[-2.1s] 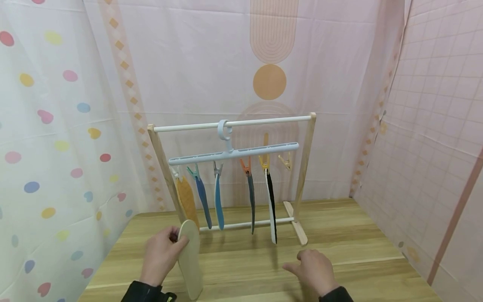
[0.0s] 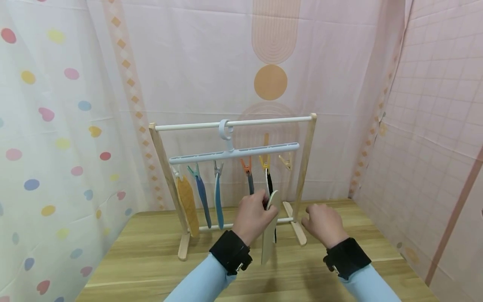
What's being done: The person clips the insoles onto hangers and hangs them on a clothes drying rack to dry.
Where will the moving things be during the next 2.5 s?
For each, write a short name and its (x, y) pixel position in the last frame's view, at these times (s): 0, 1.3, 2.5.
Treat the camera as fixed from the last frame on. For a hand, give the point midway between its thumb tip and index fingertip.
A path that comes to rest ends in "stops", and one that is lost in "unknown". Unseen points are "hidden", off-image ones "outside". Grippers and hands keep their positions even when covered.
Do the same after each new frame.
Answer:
beige insole: (269, 227) (280, 214) (280, 213)
left hand: (259, 207) (270, 192) (272, 189)
right hand: (295, 216) (278, 168) (276, 161)

